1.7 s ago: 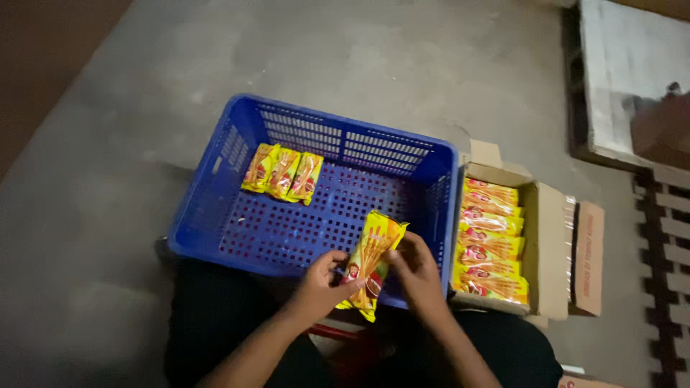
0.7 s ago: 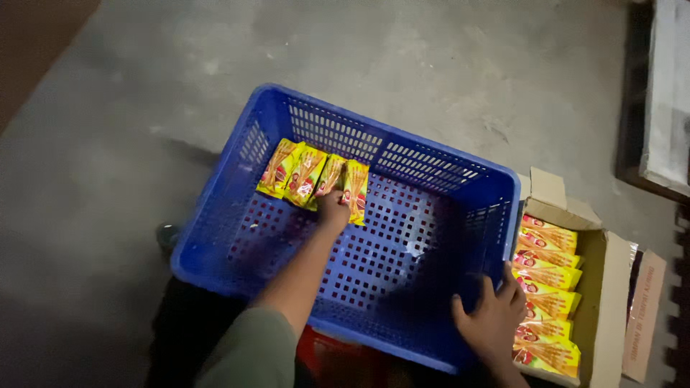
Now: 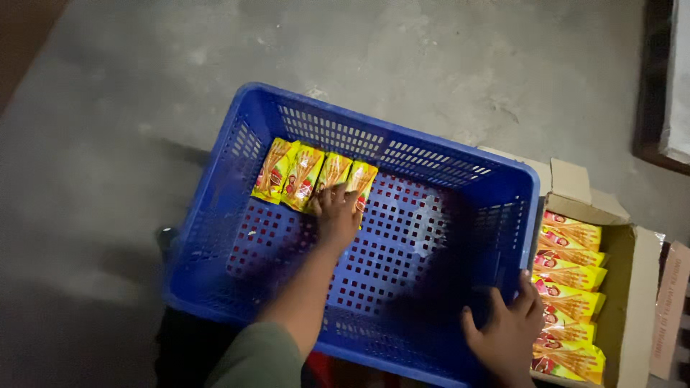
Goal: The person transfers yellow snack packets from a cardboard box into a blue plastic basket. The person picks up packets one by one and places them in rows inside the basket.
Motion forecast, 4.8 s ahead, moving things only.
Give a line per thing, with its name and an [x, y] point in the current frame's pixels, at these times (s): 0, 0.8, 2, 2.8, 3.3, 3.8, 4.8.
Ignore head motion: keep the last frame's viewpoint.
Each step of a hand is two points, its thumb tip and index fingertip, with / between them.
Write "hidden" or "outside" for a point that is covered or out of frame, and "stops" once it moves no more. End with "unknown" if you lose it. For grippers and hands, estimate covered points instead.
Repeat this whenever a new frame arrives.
yellow snack packet: [567, 362] [567, 362] [567, 362] [550, 341] [541, 344] [544, 342] [611, 376]
left hand: [359, 217]/[360, 198] [379, 233]/[371, 207] [378, 343]/[372, 330] [375, 346]/[367, 346] [376, 344]/[366, 348] [375, 342]/[371, 332] [367, 334]/[367, 325]
right hand: [466, 316]/[483, 297] [465, 314]/[483, 296] [542, 336]/[540, 328] [576, 373]/[613, 375] [567, 367]/[603, 373] [572, 370]/[594, 362] outside

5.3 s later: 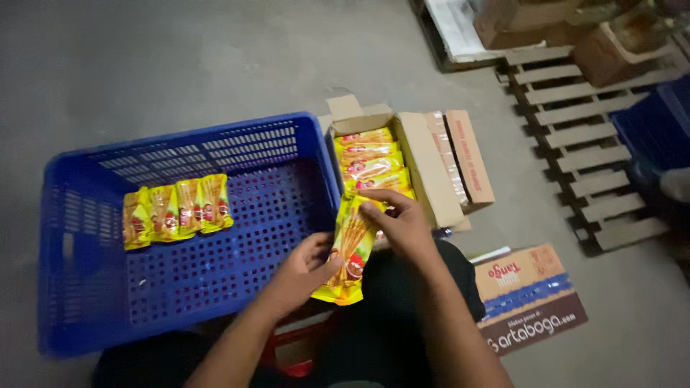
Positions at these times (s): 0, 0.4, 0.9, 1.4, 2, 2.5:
yellow snack packet: [350, 248] [281, 240] [224, 201] [234, 197] stops
left hand: [344, 265]/[338, 242] [277, 255]/[279, 246] [232, 210]/[233, 214] [236, 208]/[231, 201] [252, 231]/[244, 215] [236, 226]/[236, 207]
right hand: [361, 210]/[363, 195] [340, 212]/[341, 194] [320, 240]/[323, 214] [319, 241]/[327, 217] [318, 239]/[328, 222] [318, 240]/[328, 223]

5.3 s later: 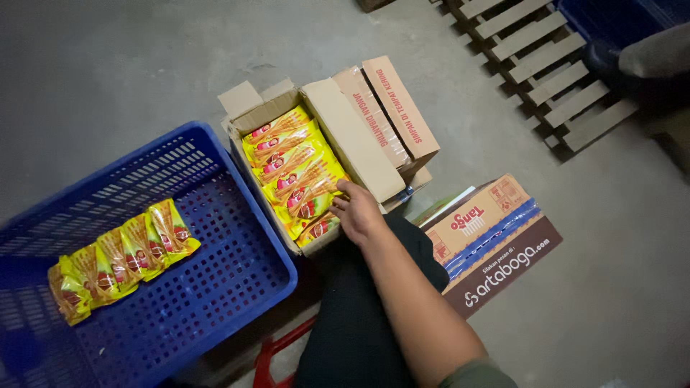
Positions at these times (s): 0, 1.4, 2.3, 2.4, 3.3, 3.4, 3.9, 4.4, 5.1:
yellow snack packet: [314, 196] [311, 217] [179, 286] [174, 272] [189, 217] stops
right hand: [341, 187]/[339, 188] [330, 191]/[336, 187] [236, 246]/[225, 211] [233, 247]/[219, 210] [249, 242]/[238, 226] [250, 241]/[238, 226] [248, 241]/[238, 226] [247, 240]/[238, 225] [248, 246]/[246, 224]

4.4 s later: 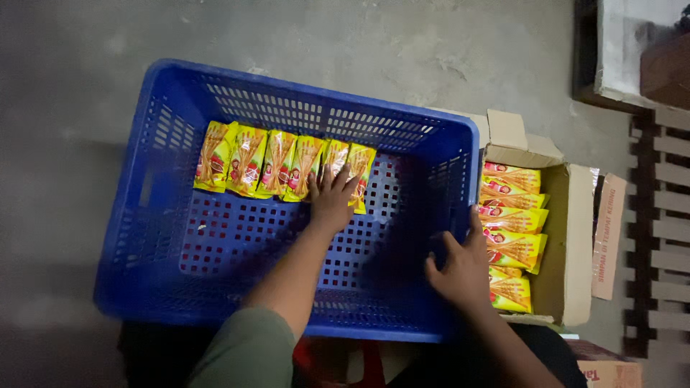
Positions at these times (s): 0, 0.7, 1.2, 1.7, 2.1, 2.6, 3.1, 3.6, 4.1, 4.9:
yellow snack packet: [514, 249] [514, 249] [514, 249] [505, 246] [503, 241] [529, 240] [443, 271] [377, 265] [363, 215] [379, 183]
left hand: [353, 212]/[358, 182] [334, 318]/[328, 310] [328, 309]/[323, 303] [327, 305]/[326, 301] [325, 297]/[322, 296] [317, 290]/[315, 291] [392, 315]/[388, 280] [385, 296]/[375, 283] [364, 240]/[362, 229] [378, 204]/[376, 193]
right hand: [432, 262]/[435, 244] [433, 270]/[443, 249] [441, 270]/[448, 253] [523, 271]/[511, 261] [525, 257]/[515, 258] [531, 253]/[522, 251] [456, 287]/[449, 278] [449, 270]/[471, 253] [442, 284]/[470, 242] [442, 280]/[472, 245]

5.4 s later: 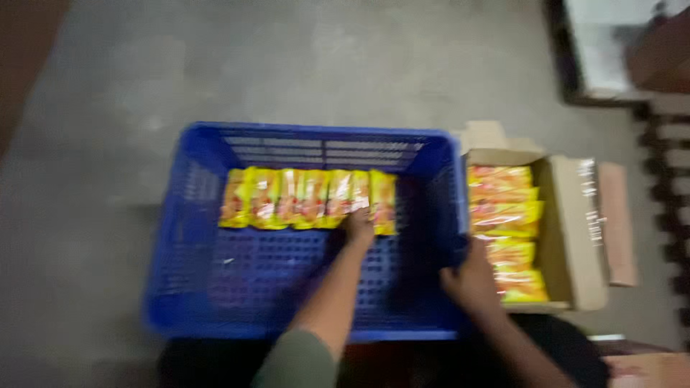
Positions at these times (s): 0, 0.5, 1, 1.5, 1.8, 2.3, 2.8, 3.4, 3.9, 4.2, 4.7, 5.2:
yellow snack packet: [505, 217] [505, 217] [505, 217] [505, 217] [505, 217] [505, 217] [505, 217] [516, 209] [496, 229] [424, 277] [377, 239] [408, 205]
left hand: [378, 220]/[374, 204] [380, 233]/[382, 220] [382, 249]/[381, 216] [375, 243]/[379, 217] [379, 248]/[379, 222] [399, 306]/[402, 295] [387, 311]/[384, 311] [383, 305]/[376, 316] [397, 307]/[397, 308] [427, 313]/[413, 291] [379, 266]/[369, 256] [408, 223]/[408, 220]
right hand: [448, 273]/[469, 238] [448, 274]/[468, 236] [448, 276]/[467, 239] [450, 270]/[470, 236] [450, 272]/[469, 236] [454, 270]/[469, 239] [518, 233]/[504, 233] [514, 217]/[507, 229] [512, 238]/[519, 248] [438, 283]/[439, 281] [462, 272]/[479, 259] [459, 270]/[474, 259]

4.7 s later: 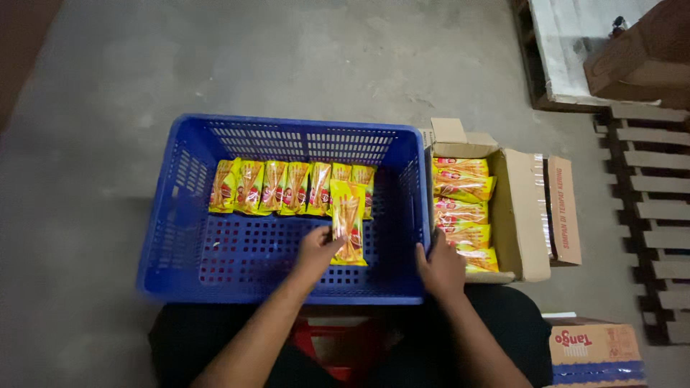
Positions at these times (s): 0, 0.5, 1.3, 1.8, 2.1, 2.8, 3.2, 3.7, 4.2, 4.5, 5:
yellow snack packet: [347, 222] [378, 194] stops
yellow snack packet: [464, 186] [464, 186] [464, 186] [464, 186] [464, 186] [464, 186] [464, 186] [461, 181] [470, 189] [436, 212] [366, 260]
left hand: [348, 244]/[340, 237] [377, 209]/[377, 207] [375, 208]/[380, 179] [381, 204]/[381, 184] [389, 204]/[387, 184] [357, 289]/[352, 276] [340, 289]/[342, 287] [333, 288]/[336, 288] [348, 288]/[349, 284] [355, 291]/[354, 289] [352, 287]/[349, 279]
right hand: [419, 248]/[435, 238] [417, 247]/[431, 238] [420, 248]/[429, 241] [420, 248]/[429, 242] [417, 249]/[428, 244] [416, 247]/[429, 243] [476, 203]/[466, 204] [469, 194]/[460, 196] [490, 200]/[490, 205] [456, 209]/[455, 202] [383, 251]/[388, 242]

